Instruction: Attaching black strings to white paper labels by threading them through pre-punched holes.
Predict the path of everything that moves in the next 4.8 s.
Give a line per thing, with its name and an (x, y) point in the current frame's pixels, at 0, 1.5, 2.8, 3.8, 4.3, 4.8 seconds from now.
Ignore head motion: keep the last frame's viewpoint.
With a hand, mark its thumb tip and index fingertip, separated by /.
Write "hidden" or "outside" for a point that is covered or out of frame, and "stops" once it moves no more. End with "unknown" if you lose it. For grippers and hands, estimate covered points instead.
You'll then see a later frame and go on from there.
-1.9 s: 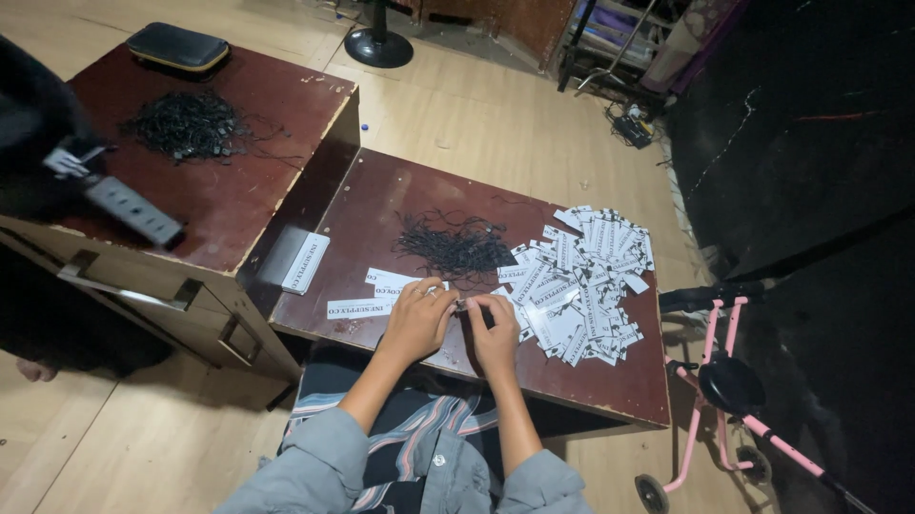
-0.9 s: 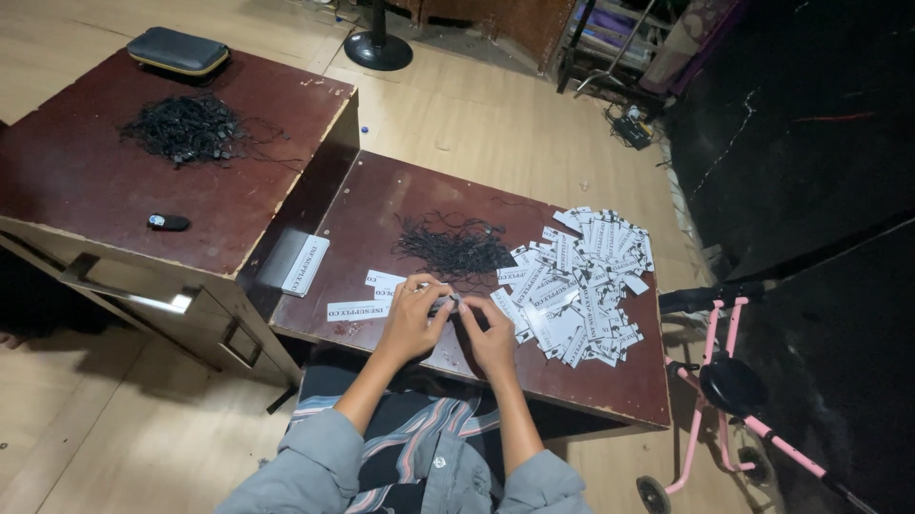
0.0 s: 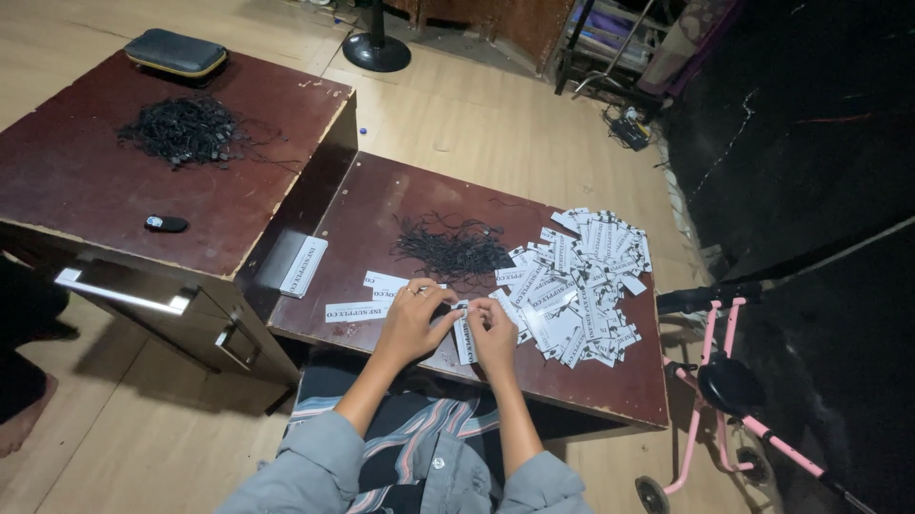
white printed paper label: (465, 338) (448, 327) (481, 283) (556, 288) (548, 300) (548, 300)
thin black string: (460, 306) (450, 299) (488, 261) hidden hidden hidden
left hand: (459, 314)/(457, 300) (444, 297)/(443, 293) (424, 289)/(424, 278) (432, 288)/(428, 283) (417, 291)/(426, 279) (445, 298)/(438, 284)
right hand: (473, 308)/(469, 306) (445, 317)/(450, 314) (475, 303)/(490, 296) (534, 304)/(556, 303) (517, 294)/(523, 304) (484, 297)/(489, 282)

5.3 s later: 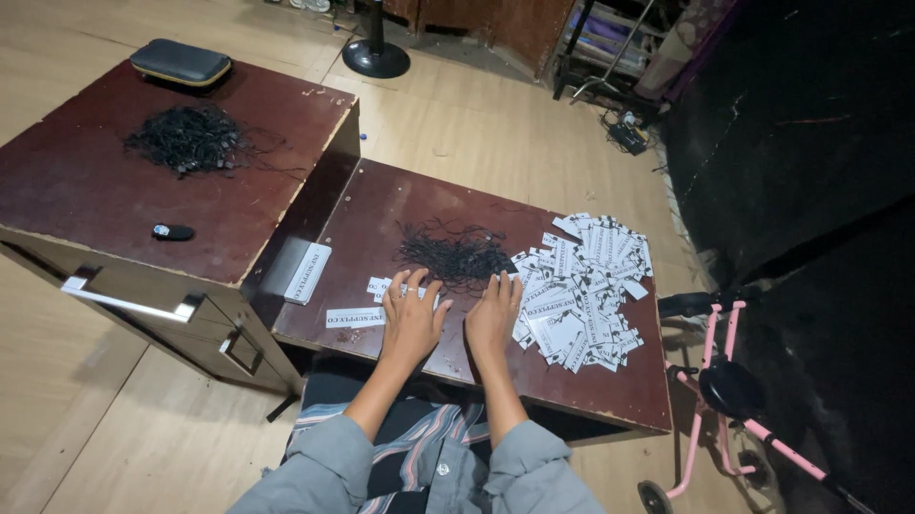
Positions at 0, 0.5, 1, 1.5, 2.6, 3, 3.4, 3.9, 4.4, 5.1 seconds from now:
thin black string: hidden (480, 285) (442, 293) (462, 297) (468, 297) (446, 301) (459, 304) stops
left hand: (447, 303)/(437, 286) (447, 303)/(440, 284) (443, 316)/(448, 294) (449, 315)/(448, 311) (428, 295)/(434, 291) (438, 309)/(440, 303) (422, 307)/(425, 289) (425, 313)/(426, 293) (434, 297)/(439, 292) (446, 301)/(451, 298)
right hand: (488, 292)/(493, 276) (482, 291)/(483, 279) (448, 307)/(442, 298) (481, 300)/(479, 294) (493, 298)/(495, 290) (449, 308)/(446, 298) (461, 302)/(458, 300) stops

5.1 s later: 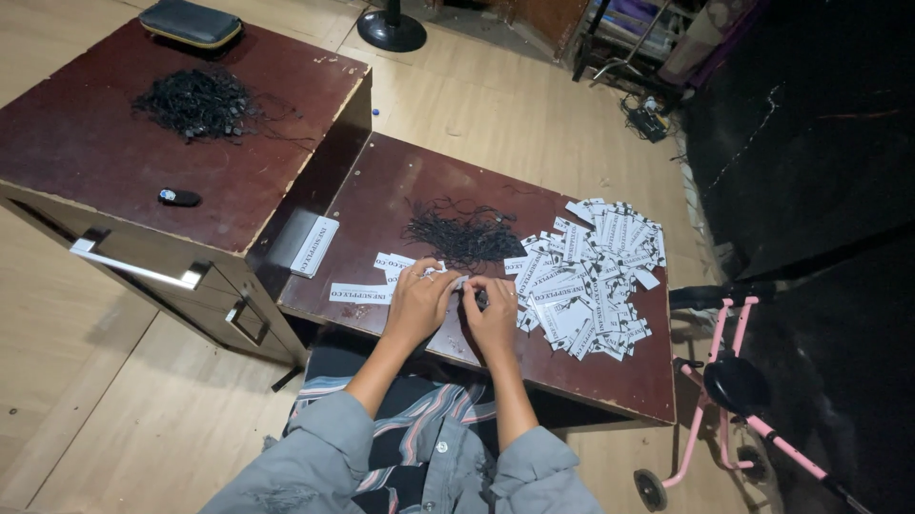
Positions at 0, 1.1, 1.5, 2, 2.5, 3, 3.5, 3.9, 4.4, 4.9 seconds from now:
left hand: (454, 282)/(460, 278) (454, 284)/(458, 268) (444, 285)/(459, 278) (443, 283)/(456, 277) (444, 286)/(458, 279) (446, 285)/(457, 280) (438, 277)/(444, 269) (443, 278)/(448, 272) (442, 277)/(442, 272) (448, 289)/(460, 285)
right hand: (467, 286)/(467, 287) (463, 287)/(466, 281) (477, 282)/(479, 281) (481, 280)/(479, 287) (467, 286)/(464, 286) (478, 283)/(476, 282) (529, 284)/(527, 280) (470, 285)/(470, 279) (451, 296)/(454, 296) (465, 292)/(467, 294)

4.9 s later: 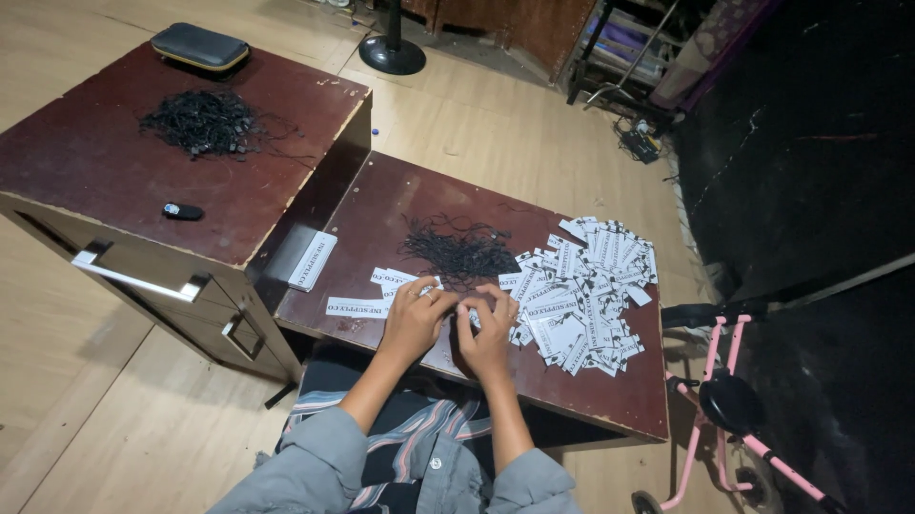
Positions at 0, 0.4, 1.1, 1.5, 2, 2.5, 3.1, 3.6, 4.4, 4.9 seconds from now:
left hand: (445, 304)/(457, 300) (445, 306)/(459, 302) (442, 295)/(446, 286) (446, 303)/(457, 298) (446, 307)/(459, 302) (445, 299)/(448, 295) (441, 293)/(441, 289) (445, 303)/(447, 294) (445, 302)/(450, 296) (449, 305)/(456, 300)

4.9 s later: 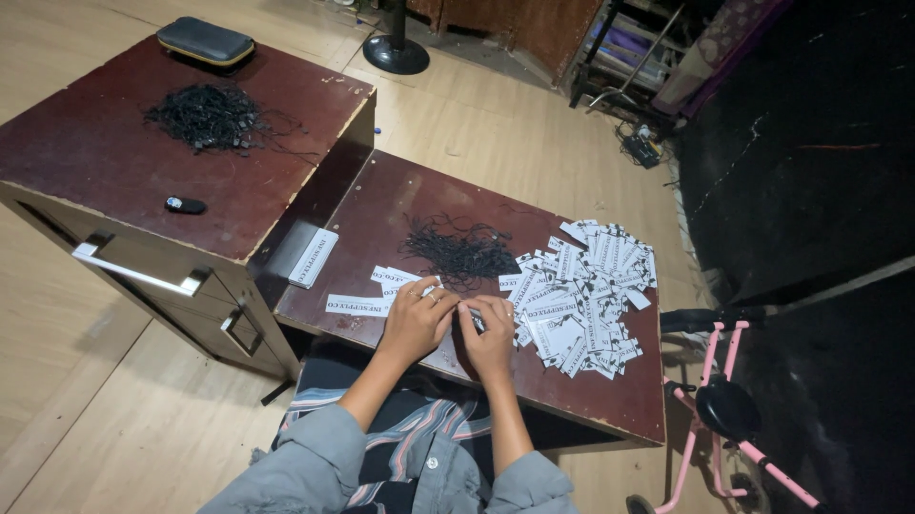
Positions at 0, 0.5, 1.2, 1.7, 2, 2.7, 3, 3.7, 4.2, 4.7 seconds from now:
white printed paper label: (435, 301) (436, 303) (443, 308) (446, 313) (449, 329) (456, 333) (445, 328) (449, 316) (515, 299) hidden
left hand: (451, 306)/(458, 300) (451, 304)/(456, 300) (452, 305)/(453, 298) (449, 305)/(457, 283) (456, 310)/(459, 294) (454, 307)/(456, 302) (447, 301)/(449, 295) (443, 292)/(442, 289) (437, 294)/(441, 281) (431, 292)/(426, 275)
right hand: (460, 306)/(460, 305) (468, 303)/(469, 303) (466, 305)/(466, 303) (468, 304)/(466, 300) (473, 306)/(471, 303) (468, 304)/(467, 301) (453, 314)/(456, 312) (448, 318)/(458, 312) (517, 310)/(523, 299) (473, 320)/(495, 283)

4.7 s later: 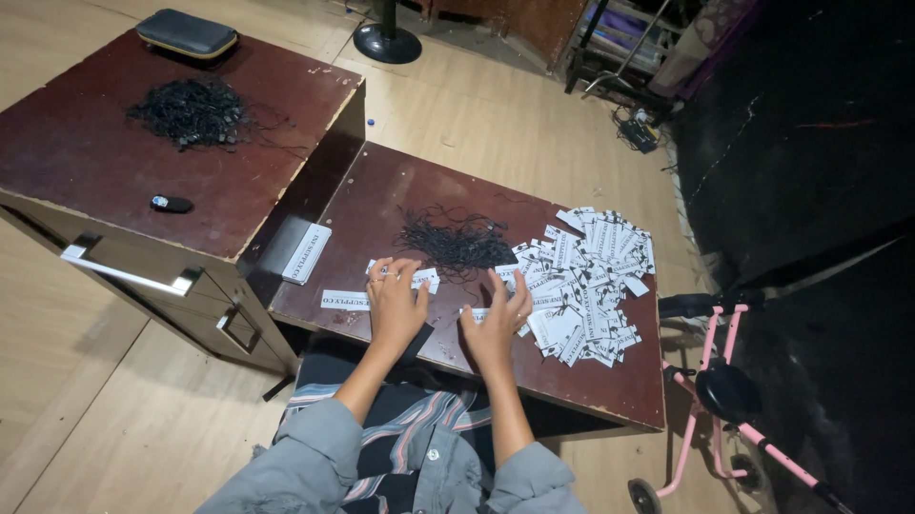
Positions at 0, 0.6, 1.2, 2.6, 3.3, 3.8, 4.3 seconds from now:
white printed paper label: (412, 281) (411, 282) (410, 280) (410, 280) (412, 278) (425, 291) (429, 297)
thin black string: hidden hidden hidden (519, 276) (474, 287) (456, 297) (457, 304)
left hand: (424, 285)/(419, 268) (422, 284)/(418, 277) (418, 282)/(418, 276) (420, 281)/(418, 278) (434, 284)/(430, 286) (444, 293)/(447, 291) (448, 306)/(458, 295)
right hand: (468, 312)/(489, 274) (482, 300)/(483, 280) (455, 268)/(474, 251) (520, 287)/(524, 267) (477, 289)/(473, 284) (463, 302)/(459, 290) (462, 307)/(459, 294)

